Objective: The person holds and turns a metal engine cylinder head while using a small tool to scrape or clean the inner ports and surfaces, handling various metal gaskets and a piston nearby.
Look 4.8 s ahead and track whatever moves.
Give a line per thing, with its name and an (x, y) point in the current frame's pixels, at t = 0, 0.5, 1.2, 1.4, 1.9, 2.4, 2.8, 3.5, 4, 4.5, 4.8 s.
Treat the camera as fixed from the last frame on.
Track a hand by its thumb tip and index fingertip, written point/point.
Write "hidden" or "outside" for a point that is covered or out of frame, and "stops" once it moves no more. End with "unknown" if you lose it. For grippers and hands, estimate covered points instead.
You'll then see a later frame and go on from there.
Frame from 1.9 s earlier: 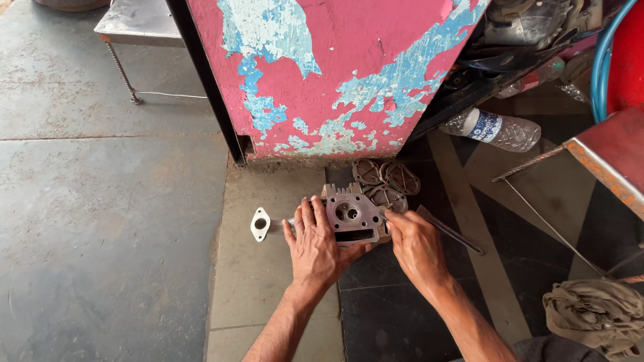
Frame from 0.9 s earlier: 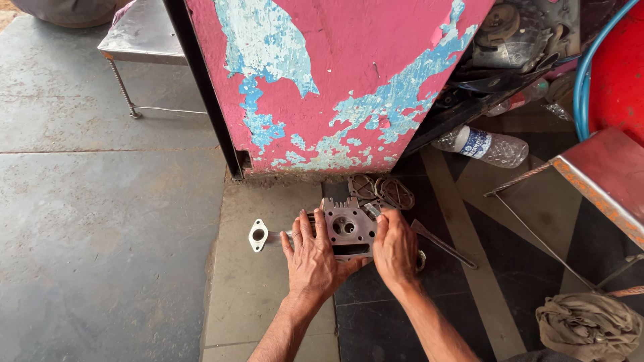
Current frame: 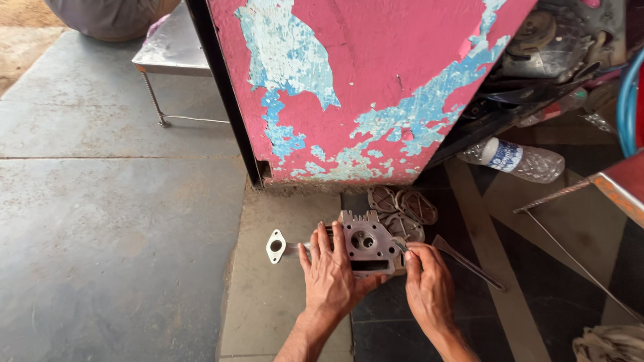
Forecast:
metal engine cylinder head: (360, 246) (359, 245) (359, 248) (361, 249) (362, 250) (362, 250) (362, 248) (342, 244) (354, 242) (367, 261) (365, 249)
small flat scraper blade: (401, 245) (399, 245) (400, 243) (408, 242) (409, 245) (404, 248) (407, 246) (368, 239) (383, 238) (403, 261) (400, 244)
left hand: (385, 279)/(331, 222) (385, 281)/(333, 219) (372, 296)/(339, 222) (376, 298)/(341, 219) (383, 291)/(340, 220) (382, 293)/(341, 220) (377, 293)/(341, 219) (349, 272)/(324, 226) (370, 276)/(342, 225) (374, 304)/(350, 227) (382, 295)/(347, 215)
right hand: (410, 252)/(409, 250) (409, 252)/(407, 248) (410, 249)/(408, 245) (417, 246)/(414, 245) (418, 252)/(411, 238) (407, 259)/(404, 244) (414, 256)/(411, 242) (371, 247)/(369, 241) (389, 245)/(387, 237) (408, 270)/(404, 255) (411, 254)/(407, 239)

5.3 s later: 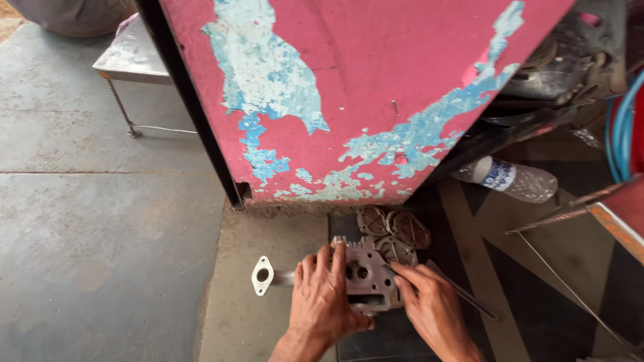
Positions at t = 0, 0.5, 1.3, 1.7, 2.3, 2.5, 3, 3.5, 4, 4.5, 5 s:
metal engine cylinder head: (354, 280) (348, 274) (339, 261) (342, 256) (342, 256) (343, 258) (342, 256) (342, 257) (340, 255) (340, 258) (342, 260)
small flat scraper blade: (389, 268) (383, 264) (381, 253) (382, 252) (380, 252) (380, 254) (380, 251) (386, 254) (381, 245) (380, 247) (386, 257)
left hand: (368, 329)/(336, 240) (361, 323)/(332, 242) (351, 305)/(319, 225) (353, 302)/(321, 224) (360, 304)/(313, 226) (361, 304)/(315, 224) (362, 307)/(315, 227) (360, 305)/(315, 227) (361, 303)/(314, 224) (360, 308)/(314, 229) (358, 309)/(315, 225)
right hand: (399, 282)/(397, 266) (388, 271)/(387, 256) (387, 266)/(386, 252) (387, 262)/(386, 247) (386, 262)/(385, 251) (387, 264)/(387, 252) (387, 261)/(386, 250) (390, 261)/(390, 250) (389, 256)/(388, 247) (386, 257)/(384, 245) (392, 261)/(391, 251)

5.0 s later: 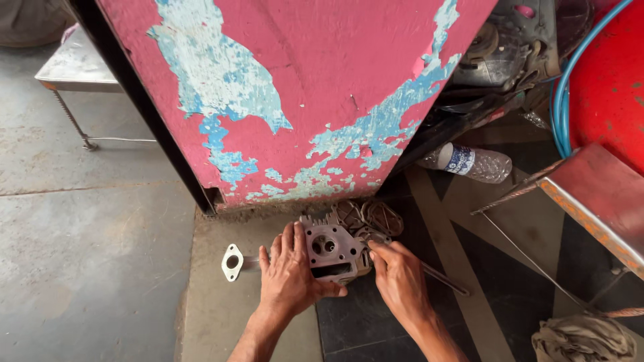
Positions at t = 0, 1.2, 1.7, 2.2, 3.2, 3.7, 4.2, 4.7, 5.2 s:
small flat scraper blade: (366, 244) hidden (479, 275) (447, 299) (342, 232) (344, 234) (345, 232) (346, 233) (357, 234)
right hand: (372, 248)/(370, 238) (357, 262)/(354, 250) (487, 288)/(484, 285) (455, 312)/(449, 307) (351, 237)/(350, 232) (355, 237)/(353, 234) (357, 237)/(356, 233) (357, 235)/(355, 232) (366, 238)/(365, 231)

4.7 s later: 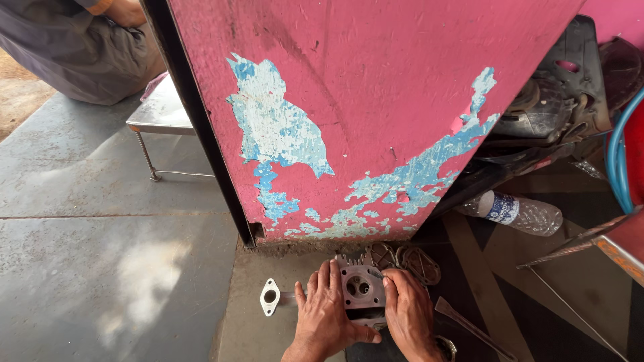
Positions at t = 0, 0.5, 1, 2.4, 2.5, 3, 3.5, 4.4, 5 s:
small flat scraper blade: (376, 274) (388, 276) (394, 283) (399, 283) (395, 281) (401, 286) (396, 282) stops
right hand: (387, 277)/(386, 273) (397, 281)/(396, 273) (401, 288)/(398, 278) (407, 296)/(402, 282) (401, 291)/(398, 279) (409, 295)/(403, 282) (407, 295)/(401, 282) (404, 291)/(399, 279) (401, 296)/(393, 281)

